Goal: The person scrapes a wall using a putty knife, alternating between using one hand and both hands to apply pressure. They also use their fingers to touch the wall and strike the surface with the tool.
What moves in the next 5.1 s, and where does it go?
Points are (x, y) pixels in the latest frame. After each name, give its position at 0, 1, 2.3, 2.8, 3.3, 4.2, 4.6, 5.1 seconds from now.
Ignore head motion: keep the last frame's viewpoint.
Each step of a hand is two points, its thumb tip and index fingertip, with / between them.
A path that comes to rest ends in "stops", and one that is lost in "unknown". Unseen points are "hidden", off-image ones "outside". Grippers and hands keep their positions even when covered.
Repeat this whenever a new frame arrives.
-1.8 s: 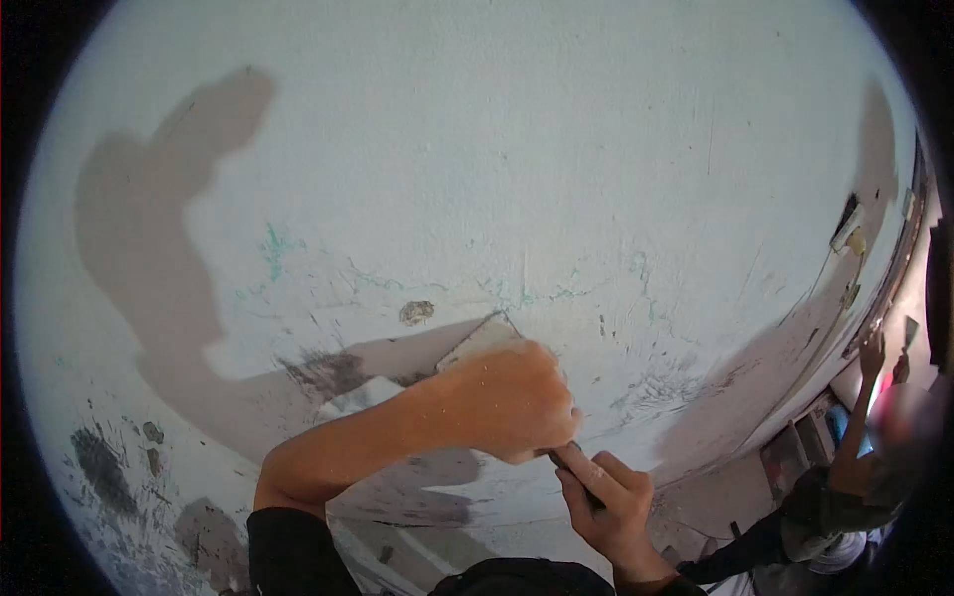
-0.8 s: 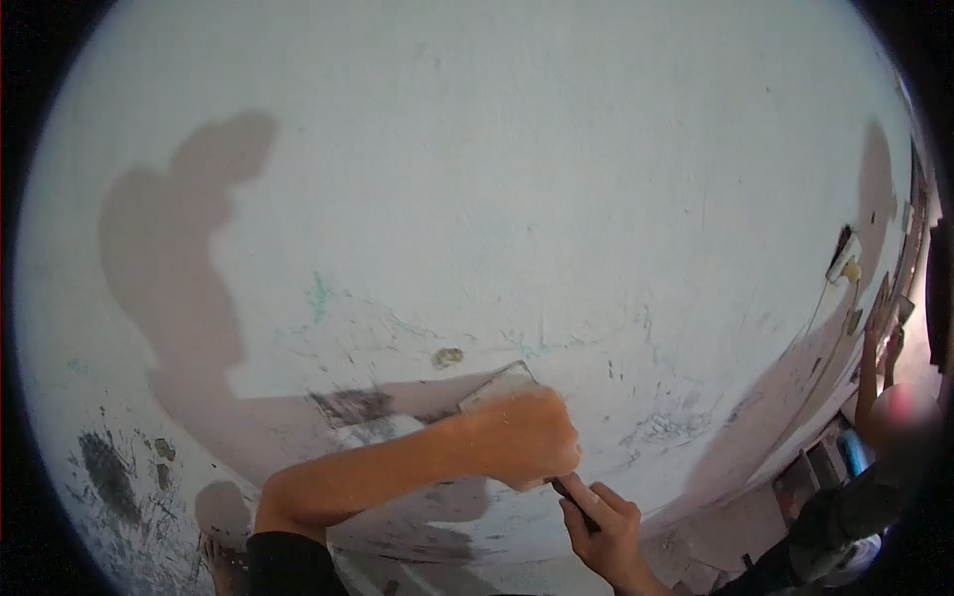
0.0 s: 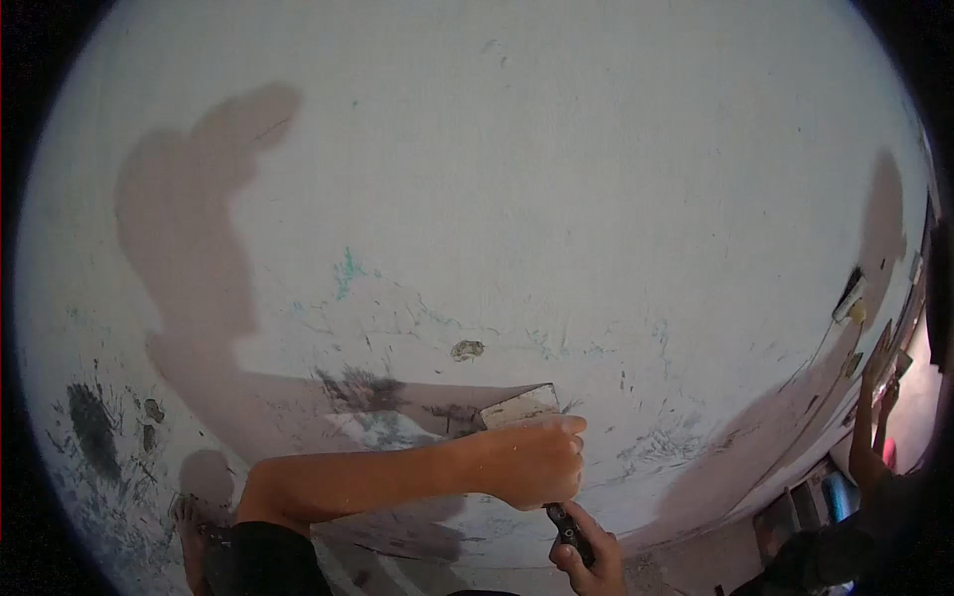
metal putty knife with black handle: (541, 466) (530, 451) (525, 442) (545, 428) (542, 433) (538, 442) (536, 447) (557, 438)
left hand: (546, 487)/(539, 477) (525, 474)/(521, 463) (518, 470)/(519, 455) (532, 461)/(536, 449) (530, 472)/(537, 455) (526, 472)/(529, 456) (522, 476)/(528, 460) (542, 466)/(548, 457)
right hand: (561, 538)/(565, 495) (541, 538)/(534, 547) (524, 529)/(520, 536) (544, 519)/(538, 524) (540, 529)/(533, 535) (537, 533)/(527, 538) (533, 531)/(525, 538) (549, 520)/(540, 526)

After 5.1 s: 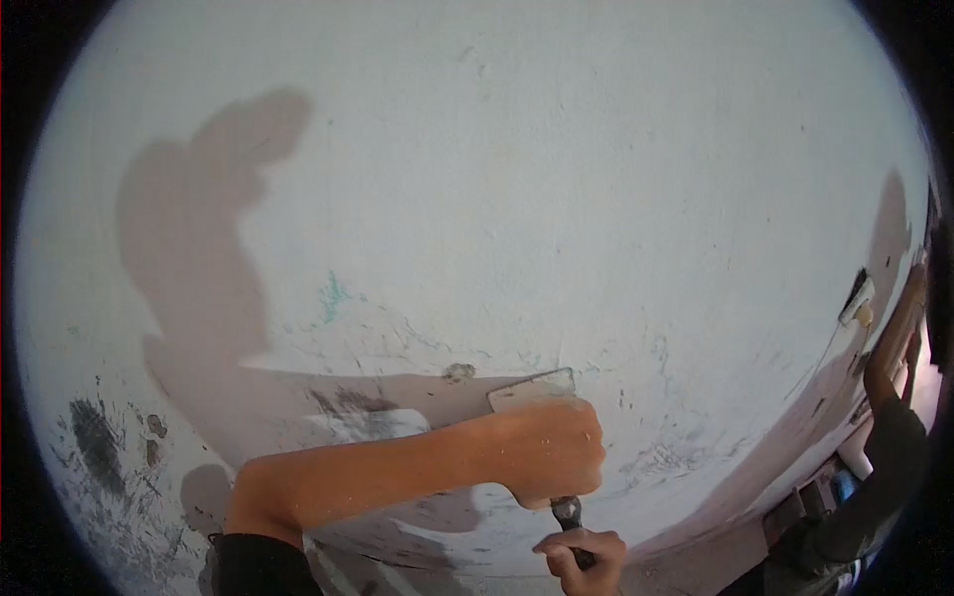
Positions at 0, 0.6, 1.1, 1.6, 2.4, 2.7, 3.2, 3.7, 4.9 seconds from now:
metal putty knife with black handle: (553, 457) (546, 462) (534, 457) (544, 571) (588, 469) (577, 477) (566, 462) (634, 413) (607, 490)
left hand: (538, 486)/(544, 478) (532, 489)/(536, 472) (523, 487)/(530, 476) (379, 574)/(378, 556) (417, 589)/(420, 579) (413, 576)/(421, 565) (397, 595)/(406, 586) outside/(394, 593) (365, 574)/(372, 569)
right hand: (545, 540)/(537, 545) (544, 548)/(539, 551) (526, 544)/(521, 531) outside/(549, 589) (575, 538)/(606, 494) (557, 541)/(594, 501) (549, 532)/(582, 485) (592, 511)/(616, 450) (570, 557)/(596, 525)

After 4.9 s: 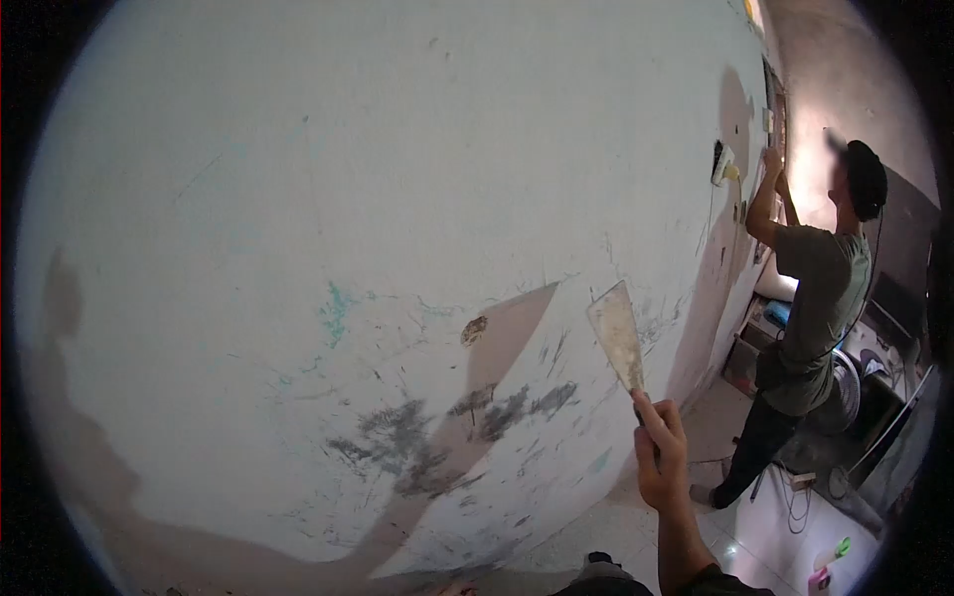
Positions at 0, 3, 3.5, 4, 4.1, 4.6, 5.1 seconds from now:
metal putty knife with black handle: (628, 362) hidden hidden hidden (591, 320) (689, 379) (638, 369)

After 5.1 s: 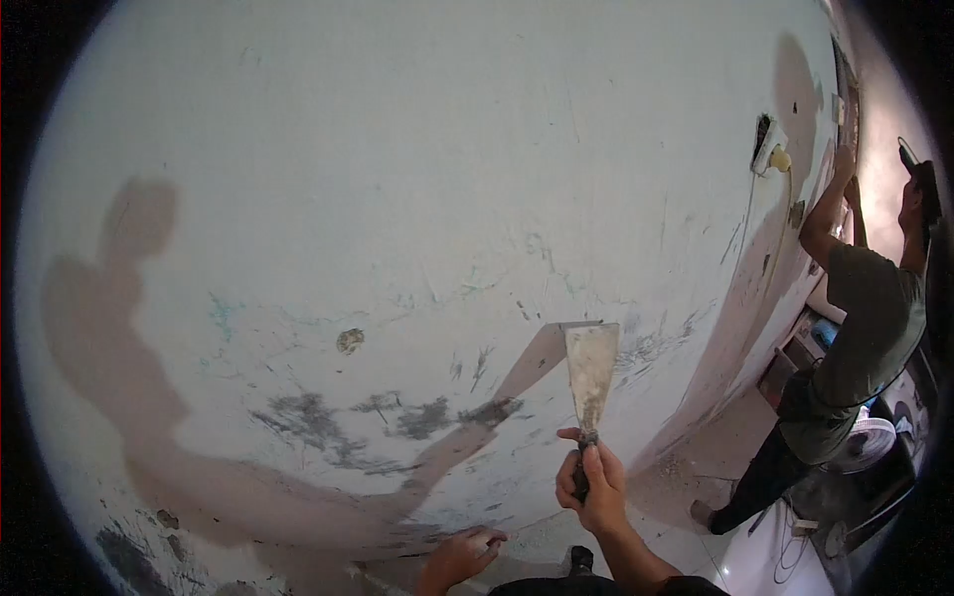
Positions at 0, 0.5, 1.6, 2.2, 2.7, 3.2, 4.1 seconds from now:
metal putty knife with black handle: (590, 405) (588, 419) (583, 477) (609, 408) (594, 407) (473, 389) (423, 408)
left hand: (498, 547)/(502, 537) (498, 555)/(498, 548) outside/(442, 593) outside (448, 588)/(447, 585) (396, 459)/(385, 434) (372, 384)/(373, 370)
right hand: (597, 436)/(566, 427) (599, 445)/(567, 473) (599, 488)/(586, 500) (637, 436)/(610, 422) (614, 436)/(617, 391) (537, 437)/(506, 399) (467, 469)/(458, 427)

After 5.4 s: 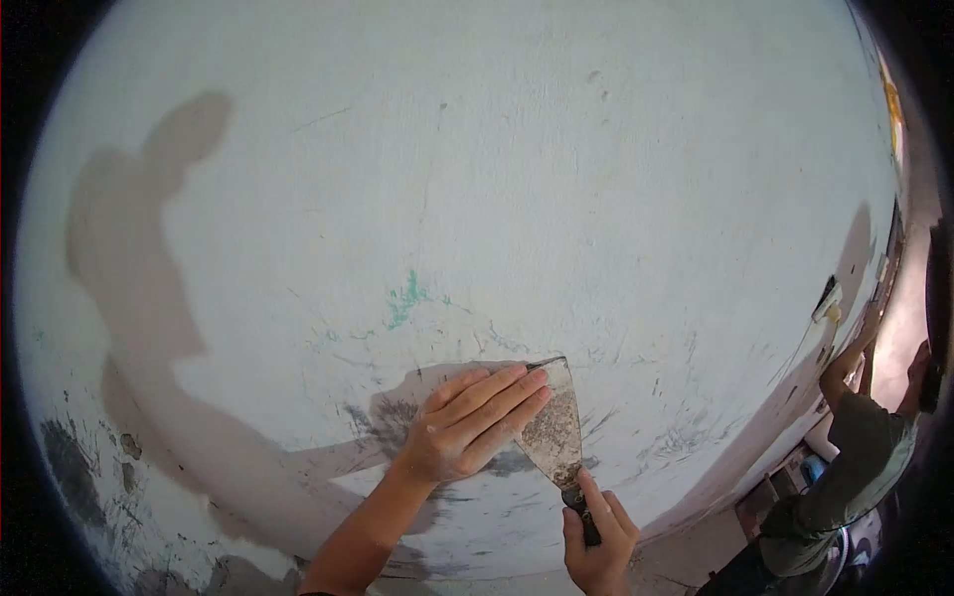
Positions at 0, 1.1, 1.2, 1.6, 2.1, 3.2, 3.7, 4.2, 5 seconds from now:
metal putty knife with black handle: (559, 451) (599, 456) (603, 456) (585, 448) (586, 439) (595, 445) (585, 445) (600, 457) (613, 456)
left hand: (521, 414)/(541, 399) (532, 430)/(560, 419) (543, 432)/(572, 419) (615, 442)/(635, 432) (616, 432)/(617, 429) (623, 438)/(622, 433) (618, 433)/(615, 432) (626, 450)/(625, 448) (643, 447)/(637, 444)
right hand: (570, 505)/(587, 467) (580, 513)/(612, 475) (584, 511)/(619, 467) (582, 513)/(604, 451) (569, 501)/(598, 450) (592, 506)/(613, 452) (561, 494)/(587, 443) (590, 515)/(617, 465) (600, 515)/(626, 463)

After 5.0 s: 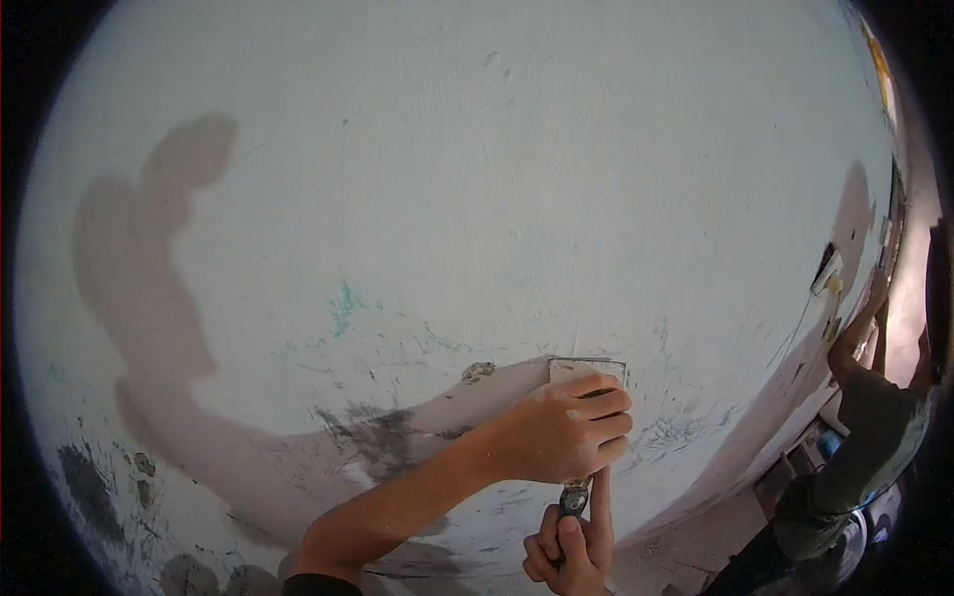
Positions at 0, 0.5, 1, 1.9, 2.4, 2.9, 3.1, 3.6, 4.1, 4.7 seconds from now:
metal putty knife with black handle: (580, 454) (573, 447) (591, 450) (621, 442) (648, 413) (631, 437) (630, 435) (644, 433) (652, 430) (658, 428)
left hand: (612, 445)/(606, 442) (603, 435)/(602, 433) (615, 442)/(618, 436) (645, 431)/(645, 427) (670, 406)/(672, 403) (658, 425)/(661, 422) (656, 420)/(659, 416) (674, 421)/(675, 416) (682, 423)/(679, 419) (685, 423)/(686, 418)
right hand: (565, 517)/(598, 461) (563, 495)/(584, 444) (599, 503)/(609, 455) (623, 493)/(636, 447) (638, 469)/(632, 425) (632, 487)/(645, 444) (629, 478)/(635, 438) (649, 482)/(654, 439) (650, 486)/(661, 440) (654, 485)/(669, 441)

